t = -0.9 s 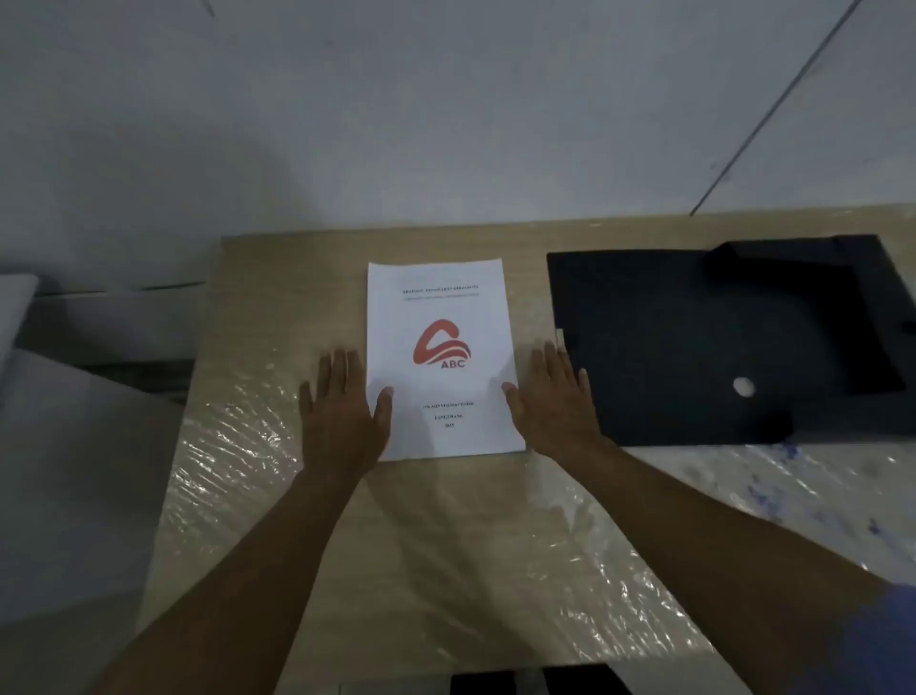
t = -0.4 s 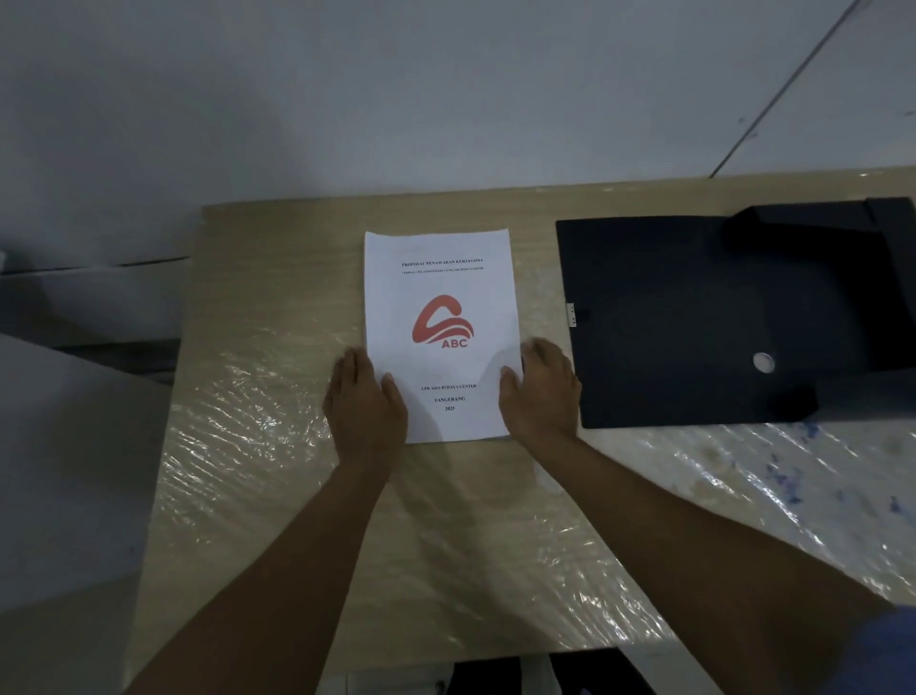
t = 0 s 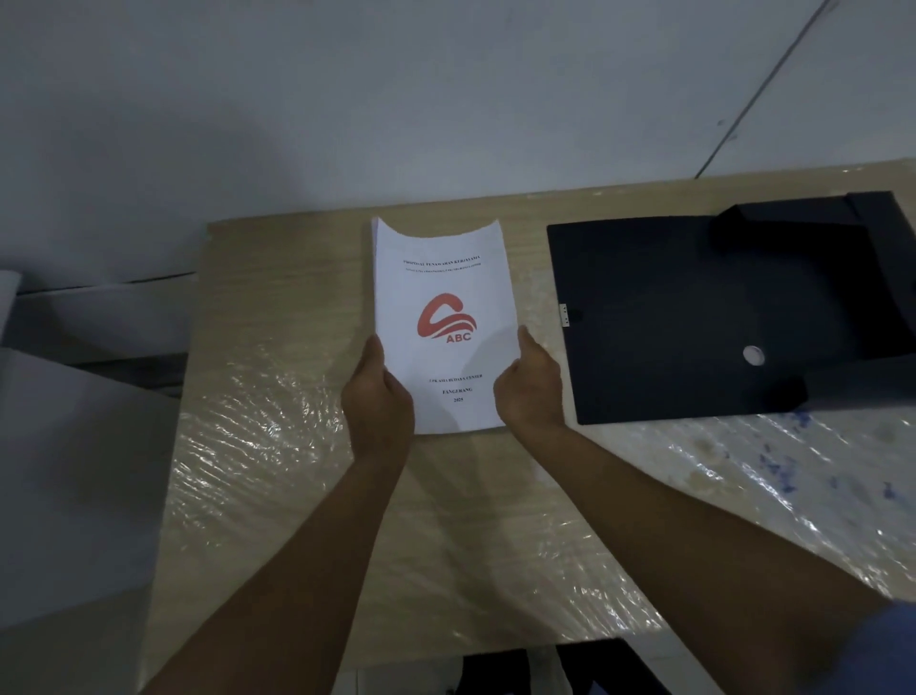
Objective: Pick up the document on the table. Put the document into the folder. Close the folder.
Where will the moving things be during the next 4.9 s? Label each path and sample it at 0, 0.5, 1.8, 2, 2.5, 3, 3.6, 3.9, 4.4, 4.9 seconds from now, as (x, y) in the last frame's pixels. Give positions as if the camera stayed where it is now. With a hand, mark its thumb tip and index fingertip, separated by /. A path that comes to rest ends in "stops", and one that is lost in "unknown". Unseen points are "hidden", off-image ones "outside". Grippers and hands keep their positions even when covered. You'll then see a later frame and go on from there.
white document with red ABC logo: (445, 330) (619, 261) (769, 308) (792, 306) (845, 302) (854, 302) stops
black box folder: (744, 311) (744, 311) (744, 311) (744, 311) (744, 311) (744, 311) (744, 311) (751, 305) (749, 304) (880, 296)
left hand: (374, 371)/(367, 335) (527, 294)/(523, 255) (695, 338)/(674, 311) (727, 337)/(703, 306) (788, 343)/(767, 317) (775, 333)/(754, 307) (628, 337)/(580, 332) (625, 331)/(591, 333) (604, 325)/(580, 336) (855, 223)/(848, 208)
right hand: (514, 365)/(522, 330) (697, 313)/(691, 278) (872, 403)/outside (872, 402)/outside (881, 397)/outside (875, 398)/outside (873, 400)/outside (881, 399)/(914, 341) (881, 401)/(915, 335) (906, 374)/outside

